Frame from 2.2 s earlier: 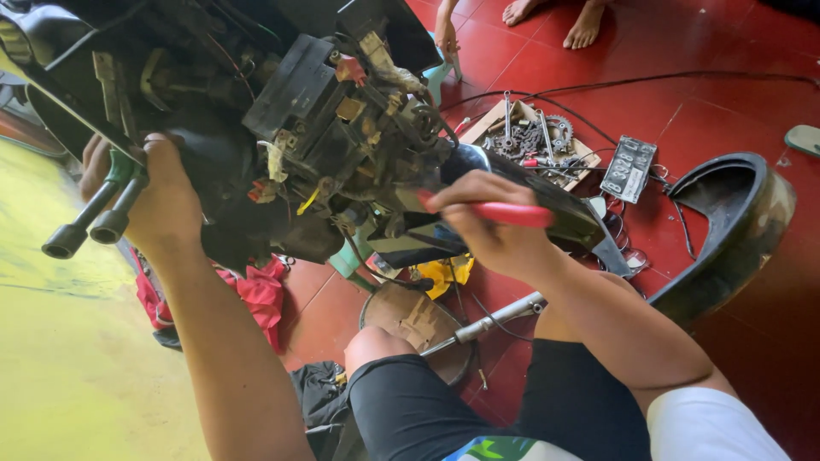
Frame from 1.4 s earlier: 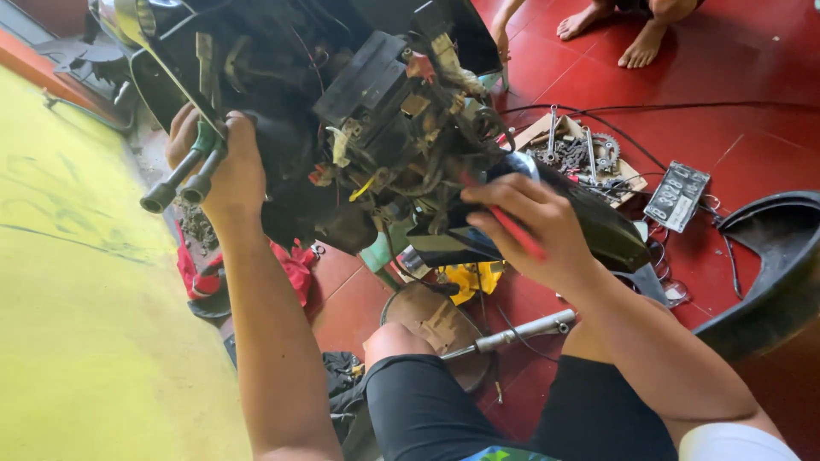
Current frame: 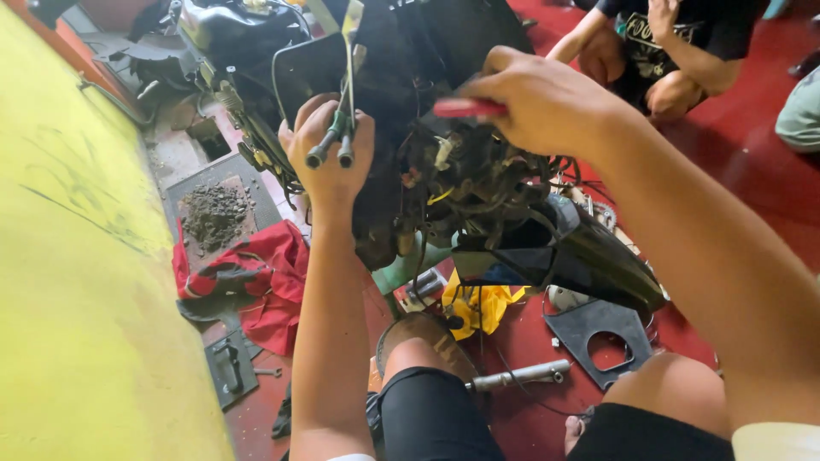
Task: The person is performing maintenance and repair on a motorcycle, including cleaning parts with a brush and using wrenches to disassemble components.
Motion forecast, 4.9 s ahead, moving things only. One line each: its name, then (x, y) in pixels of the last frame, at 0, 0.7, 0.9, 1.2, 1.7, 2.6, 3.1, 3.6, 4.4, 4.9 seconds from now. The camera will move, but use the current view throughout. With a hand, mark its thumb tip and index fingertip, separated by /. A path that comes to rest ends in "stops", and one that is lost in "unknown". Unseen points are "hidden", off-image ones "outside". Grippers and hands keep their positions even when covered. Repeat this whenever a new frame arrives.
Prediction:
red-handled paintbrush: (471, 109) (446, 102) (445, 94) (456, 87) (511, 81) (567, 157) (641, 236) (640, 194) (576, 214) (567, 210)
green Y-socket wrench and spanner bunch: (342, 118) (345, 112) (343, 109) (344, 113) (339, 113) (345, 124) (335, 128) (332, 130) (330, 128) (321, 139)
left hand: (360, 119)/(359, 127) (363, 119)/(362, 122) (361, 118)/(359, 121) (362, 116)/(361, 122) (359, 119)/(359, 127) (365, 122)/(359, 133) (359, 123)/(359, 124) (360, 124)/(356, 127) (359, 121)/(359, 126) (349, 125)/(340, 119)
right hand: (491, 114)/(475, 103) (503, 157)/(455, 105) (504, 152)/(459, 104) (501, 154)/(473, 99) (494, 95)/(479, 86) (520, 152)/(523, 133) (626, 214)/(610, 217) (616, 178)/(590, 176) (534, 197)/(536, 178) (540, 190)/(546, 173)

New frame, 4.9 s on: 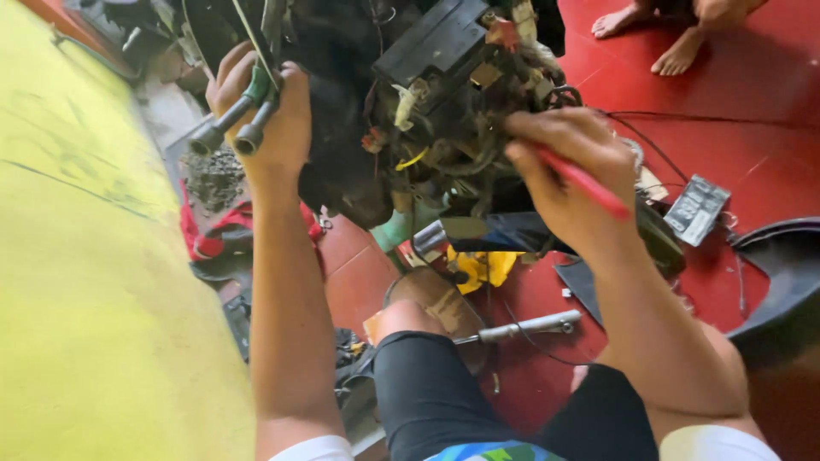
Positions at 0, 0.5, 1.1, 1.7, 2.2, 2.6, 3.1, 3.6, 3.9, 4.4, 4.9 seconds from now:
red-handled paintbrush: (557, 166) (581, 175) (548, 171) (538, 185) (531, 182) (739, 102) (723, 91) (613, 113) (629, 109) (646, 93) (544, 189)
left hand: (289, 68)/(272, 59) (284, 71)/(280, 79) (283, 71)/(280, 66) (276, 70)/(272, 66) (286, 67)/(285, 73) (283, 67)/(285, 73) (293, 68)/(292, 70) (295, 67)/(293, 65) (295, 68)/(294, 67) (293, 68)/(294, 79) (295, 72)/(293, 67)
right hand: (525, 141)/(531, 118) (519, 149)/(525, 127) (506, 168)/(503, 143) (501, 152)/(506, 127) (486, 183)/(487, 157) (727, 76)/(704, 69) (688, 74)/(672, 74) (569, 112)/(565, 95) (590, 98)/(593, 79) (622, 78)/(621, 71) (506, 174)/(508, 158)

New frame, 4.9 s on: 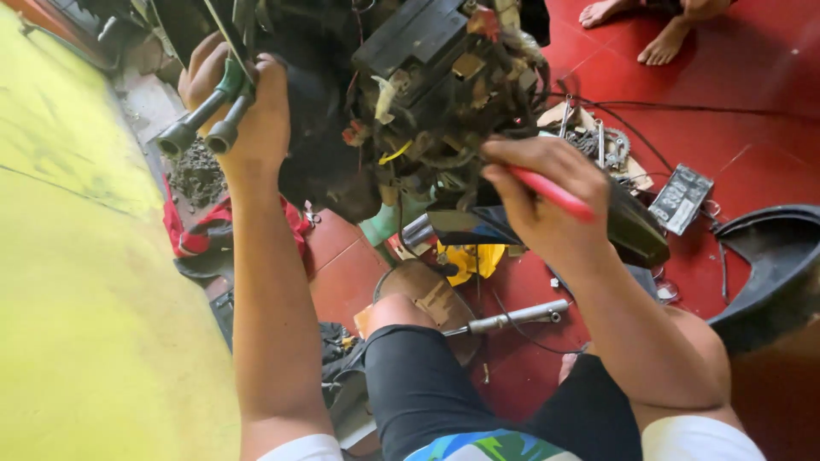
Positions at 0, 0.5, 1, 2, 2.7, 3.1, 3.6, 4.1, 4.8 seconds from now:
red-handled paintbrush: (532, 182) (549, 185) (542, 174) (560, 161) (572, 150) (579, 151) (599, 152) (598, 142) (595, 140)
green Y-socket wrench and spanner bunch: (228, 79) (214, 95) (245, 119) outside outside outside outside (401, 271) hidden
left hand: (266, 68)/(264, 63) (257, 73)/(258, 81) (300, 52)/(306, 79) (463, 47)/(428, 28) (452, 54)/(373, 34) (437, 50)/(369, 22) (456, 4)/(408, 14) (436, 246)/(428, 256) unknown
right hand: (492, 168)/(493, 151) (490, 169)/(492, 147) (497, 142)/(501, 127) (520, 138)/(519, 118) (530, 138)/(528, 117) (535, 140)/(533, 114) (557, 135)/(549, 112) (552, 134)/(552, 109) (540, 122)/(532, 110)

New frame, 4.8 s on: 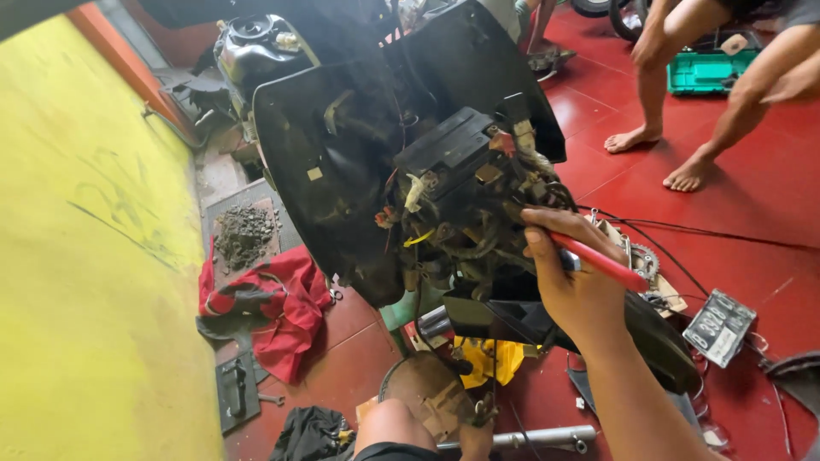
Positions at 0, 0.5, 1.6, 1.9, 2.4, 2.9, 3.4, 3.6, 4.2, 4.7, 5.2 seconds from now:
red-handled paintbrush: (577, 248) (564, 241) (551, 251) (557, 252) (509, 294) (495, 273) (501, 275) (502, 273) (506, 278) (507, 278) (578, 282)
green Y-socket wrench and spanner bunch: hidden hidden outside (470, 446) stops
right hand: (531, 227)/(526, 217) (519, 222)/(514, 210) (514, 234)/(513, 222) (513, 236)/(513, 223) (473, 245)/(478, 221) (473, 229)/(471, 204) (476, 229)/(475, 203) (480, 229)/(477, 205) (479, 238)/(482, 211) (480, 240)/(483, 210) (512, 247)/(508, 211)

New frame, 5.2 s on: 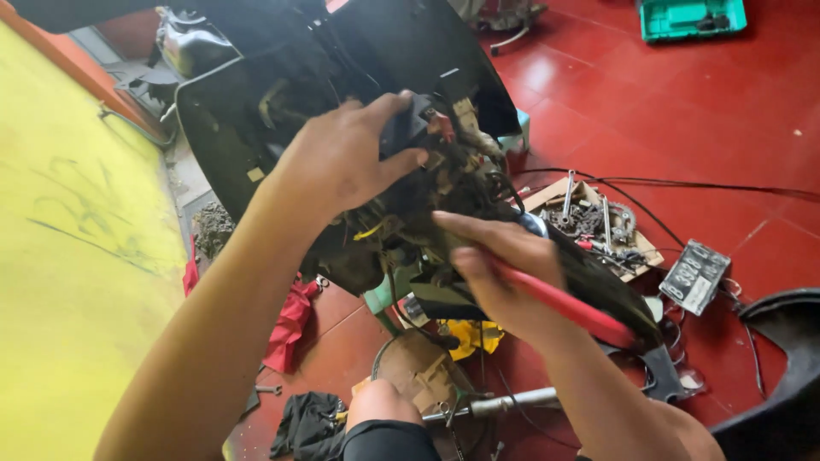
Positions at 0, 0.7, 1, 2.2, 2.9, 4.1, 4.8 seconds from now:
red-handled paintbrush: (525, 282) (466, 303) (444, 307) (484, 338) (501, 275) (489, 271) (448, 301)
left hand: (415, 156)/(401, 90) (407, 160)/(380, 94) (401, 160)/(373, 96) (406, 158)/(380, 133) unknown
right hand: (456, 250)/(446, 212) (394, 282)/(388, 263) (379, 300)/(378, 276) (422, 303)/(423, 287) (449, 260)/(472, 235) (424, 261)/(426, 236) (415, 269)/(409, 248)

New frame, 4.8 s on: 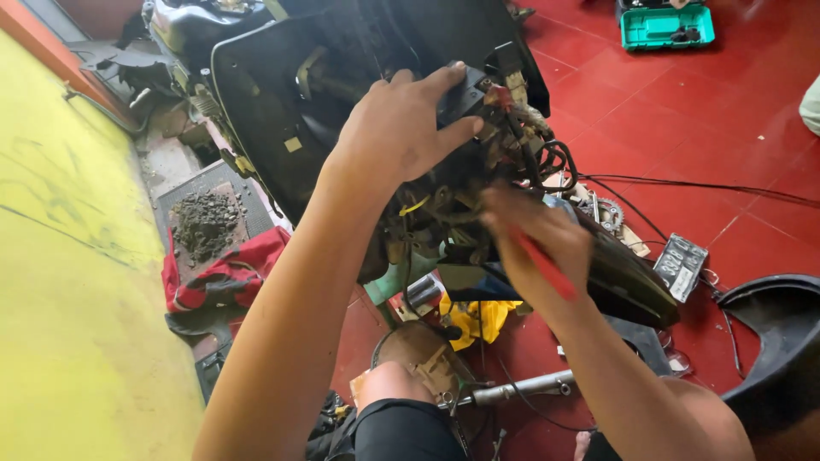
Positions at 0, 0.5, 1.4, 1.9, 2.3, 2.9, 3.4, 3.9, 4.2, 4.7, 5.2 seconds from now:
red-handled paintbrush: (528, 250) (541, 246) (583, 203) (620, 189) (546, 235) (563, 190) (532, 206) (539, 208) (532, 207) (532, 219) (473, 237)
left hand: (472, 125)/(455, 65) (472, 123)/(455, 62) (473, 116)/(455, 67) (482, 115)/(468, 68) (481, 111)/(465, 65) (473, 110)/(455, 65) (408, 229)/(402, 227) (404, 219)/(404, 216) (411, 224)/(411, 225) (417, 225)/(417, 223) (412, 220)/(411, 214)
right hand: (493, 222)/(492, 199) (489, 228)/(489, 202) (527, 197)/(534, 163) (566, 171)/(581, 136) (508, 208)/(507, 183) (511, 194)/(505, 174) (493, 198)/(480, 198) (499, 192)/(486, 192) (497, 193)/(485, 195) (488, 199)/(477, 198) (442, 215)/(440, 187)

